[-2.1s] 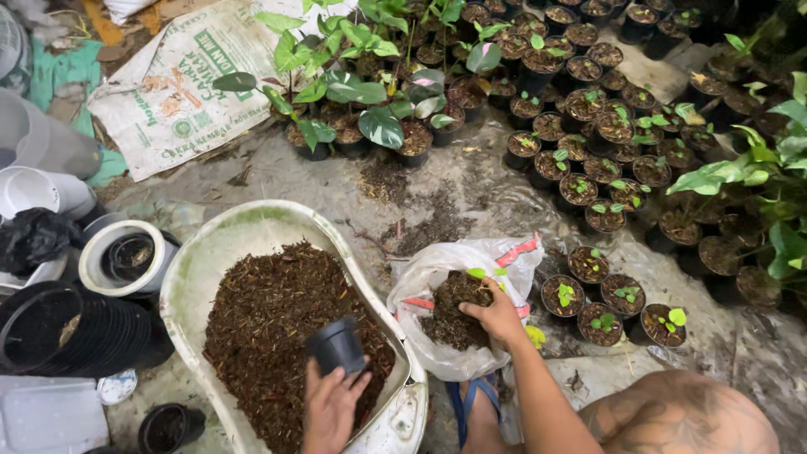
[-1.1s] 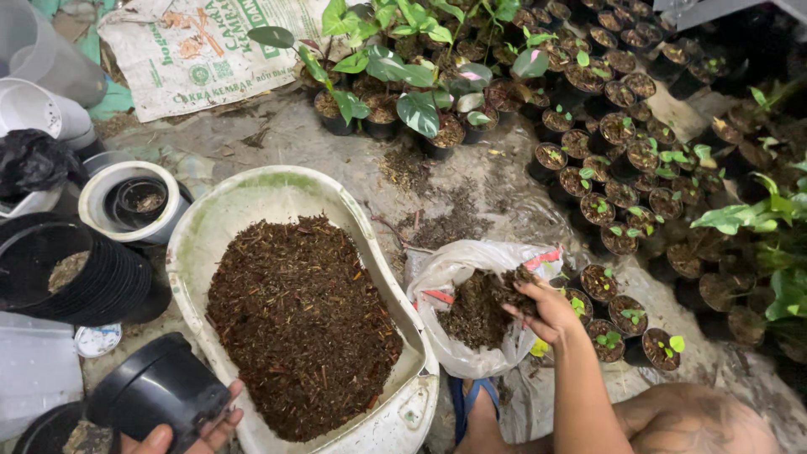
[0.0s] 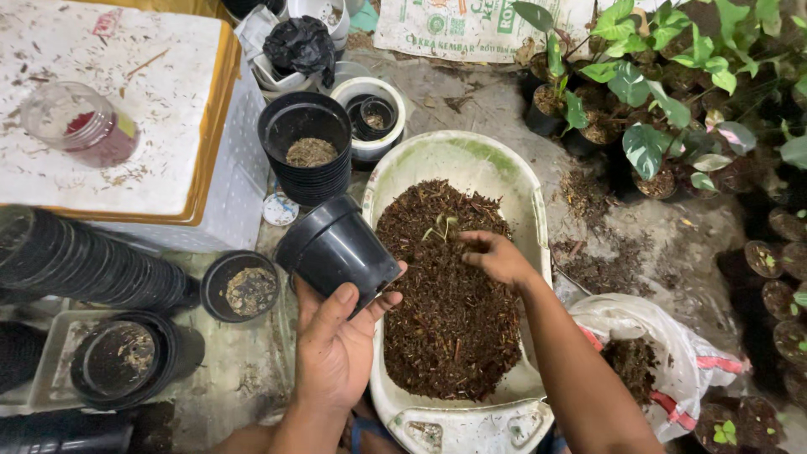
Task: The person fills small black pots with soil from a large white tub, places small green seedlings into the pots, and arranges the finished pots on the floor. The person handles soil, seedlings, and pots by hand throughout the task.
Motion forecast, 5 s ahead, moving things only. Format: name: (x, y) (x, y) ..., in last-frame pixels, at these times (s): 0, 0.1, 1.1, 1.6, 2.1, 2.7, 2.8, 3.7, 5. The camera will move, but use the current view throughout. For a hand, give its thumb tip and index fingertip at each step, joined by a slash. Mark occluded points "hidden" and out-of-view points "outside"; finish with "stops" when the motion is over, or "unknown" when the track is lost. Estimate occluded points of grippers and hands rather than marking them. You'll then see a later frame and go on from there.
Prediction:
small black plastic pot: (338, 252) (337, 252) (399, 277) (429, 319) stops
left hand: (347, 288)/(329, 236) (348, 291)/(328, 237) (423, 304)/(366, 256) (439, 346)/(407, 295) (446, 343)/(414, 291) (443, 342)/(411, 292) (444, 341)/(410, 291) (446, 342)/(406, 292) (438, 347)/(408, 295)
right hand: (465, 259)/(460, 234) (474, 257)/(473, 236) (426, 385)/(411, 343) (485, 308)/(503, 286) (478, 370)/(498, 327) (654, 359)/(656, 340) (666, 367)/(668, 344) (520, 274)/(525, 250) (460, 366)/(479, 323)

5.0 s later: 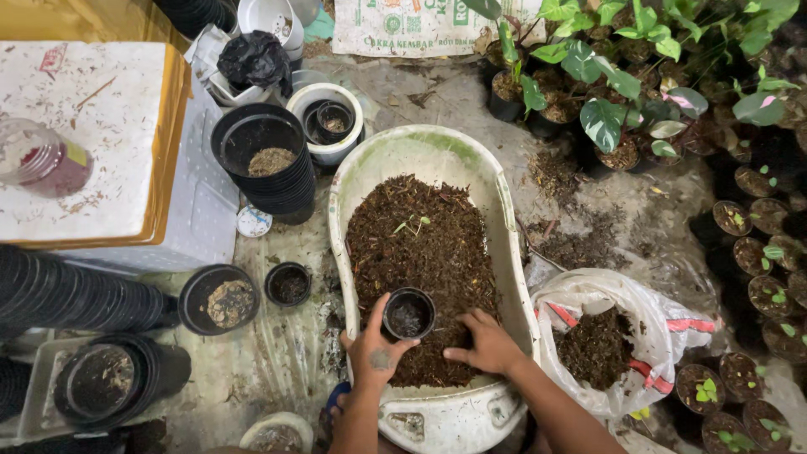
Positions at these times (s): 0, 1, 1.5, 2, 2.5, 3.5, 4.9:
small black plastic pot: (409, 314) (438, 321) (434, 318) (435, 317) (433, 322) (422, 317) (423, 316)
small green seedling: (412, 226) (412, 226) (412, 226) (412, 226) (415, 224) (438, 245) (420, 313)
left hand: (418, 344)/(385, 295) (444, 343)/(420, 297) (442, 343)/(409, 297) (447, 349)/(406, 300) (449, 352)/(411, 299) (442, 344)/(396, 293) (427, 321)/(421, 314)
right hand: (443, 359)/(460, 316) (452, 326)/(451, 295) (448, 337)/(436, 299) (465, 301)/(476, 282) (414, 236)/(430, 227) (437, 279)/(435, 267) (451, 318)/(452, 298)

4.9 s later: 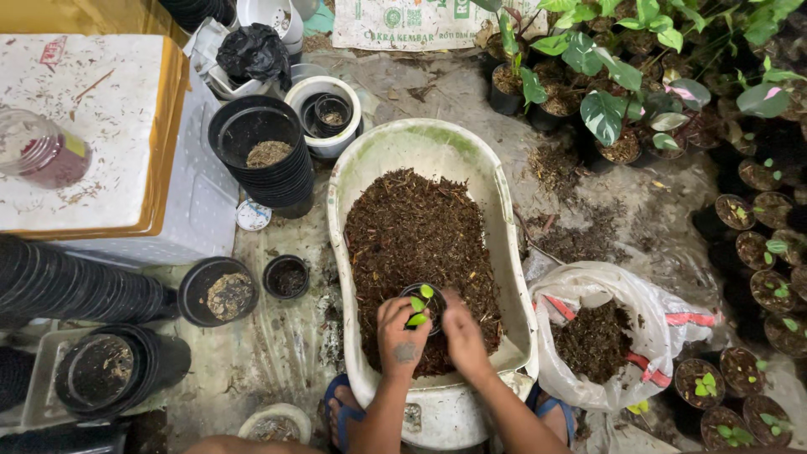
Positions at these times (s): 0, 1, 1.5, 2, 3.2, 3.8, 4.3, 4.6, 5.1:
small green seedling: (419, 306) (422, 303) (422, 305) (427, 321) (435, 319) (434, 314) (432, 316) (431, 314) (425, 306)
right hand: (450, 311)/(451, 291) (456, 341)/(463, 314) (447, 332)/(443, 283) (441, 307)/(414, 278) (459, 299)/(455, 281) (476, 293)/(494, 289) (435, 260)/(462, 242) (379, 279)/(369, 248) (422, 265)/(409, 234)

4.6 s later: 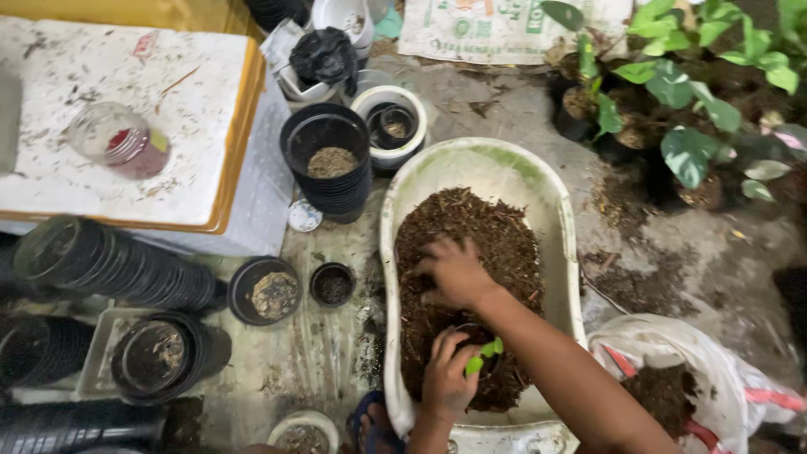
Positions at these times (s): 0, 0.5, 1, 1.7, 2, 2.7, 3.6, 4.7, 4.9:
small green seedling: (484, 354) (483, 349) (476, 341) (473, 336) (469, 333) (467, 338) (475, 356) (481, 352) (481, 347)
left hand: (475, 363)/(475, 350) (475, 356)/(473, 344) (473, 352)/(469, 340) (468, 349)/(466, 336) (468, 344)/(465, 335) (468, 348)/(466, 336) (474, 359)/(472, 346) stops
right hand: (427, 303)/(419, 270) (470, 293)/(459, 259) (503, 392)/(498, 349) (522, 366)/(516, 337) (491, 413)/(489, 366) (484, 361)/(505, 325) (491, 341)/(468, 299) (492, 371)/(516, 340) (493, 410)/(502, 367)

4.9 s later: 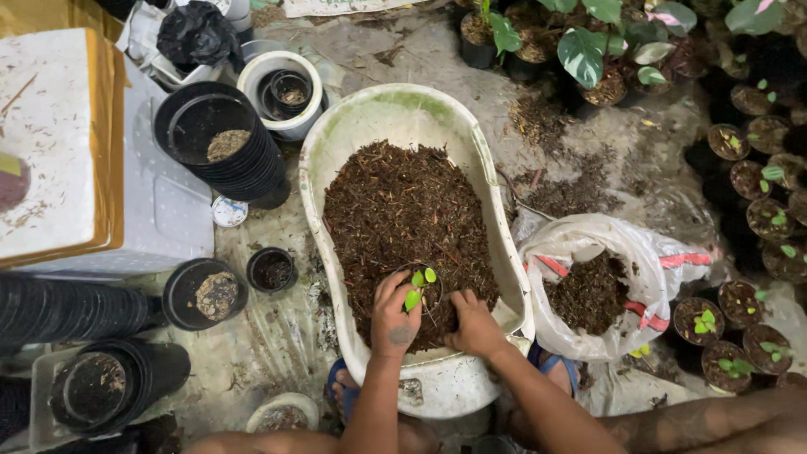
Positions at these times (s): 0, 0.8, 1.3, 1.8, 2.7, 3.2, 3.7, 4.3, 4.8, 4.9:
small green seedling: (419, 286) (421, 288) (421, 294) (419, 281) (419, 275) (417, 276) (421, 287) (425, 285) (408, 278) (408, 273)
left hand: (417, 295)/(413, 287) (417, 298)/(414, 285) (417, 300)/(415, 287) (417, 293)/(413, 284) (416, 290)/(413, 281) (416, 296)/(414, 283) (416, 302)/(414, 286) (428, 320)/(386, 287) (409, 302)/(390, 294) (407, 299)/(393, 288)
right hand: (449, 341)/(451, 301) (447, 281)/(444, 263) (433, 279)/(425, 265) (445, 348)/(449, 301) (460, 308)/(436, 279) (448, 303)/(435, 290) (435, 293)/(433, 283) (460, 311)/(469, 275) (446, 340)/(450, 304) (453, 332)/(454, 301)

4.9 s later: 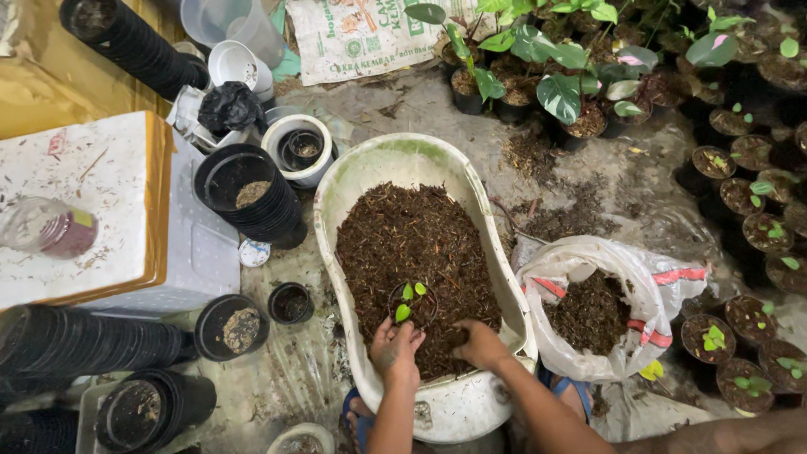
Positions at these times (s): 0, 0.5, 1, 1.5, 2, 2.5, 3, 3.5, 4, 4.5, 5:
small black plastic pot: (411, 306) (453, 329) (459, 321) (468, 314) (460, 330) (459, 305) (458, 305) (460, 310) (462, 309) (439, 297) (431, 291)
small green seedling: (409, 299) (459, 320) (462, 305) (466, 305) (464, 330) (453, 297) (456, 303) (462, 308) (464, 306) (434, 289) (427, 288)
left hand: (408, 323)/(395, 314) (432, 336)/(431, 308) (436, 327)/(433, 304) (436, 309)/(442, 306) (451, 310)/(436, 308) (426, 298)/(428, 299) (419, 298)/(421, 293) (412, 298)/(416, 294) (414, 297)/(397, 279) (408, 301)/(406, 300) (404, 302)/(400, 298)
right hand: (454, 355)/(454, 326) (476, 307)/(450, 279) (484, 301)/(441, 269) (496, 296)/(483, 282) (477, 316)/(469, 292) (523, 273)/(507, 261) (484, 296)/(472, 284) (488, 297)/(476, 284) (490, 296)/(478, 283) (476, 324)/(465, 299) (490, 299)/(500, 273)

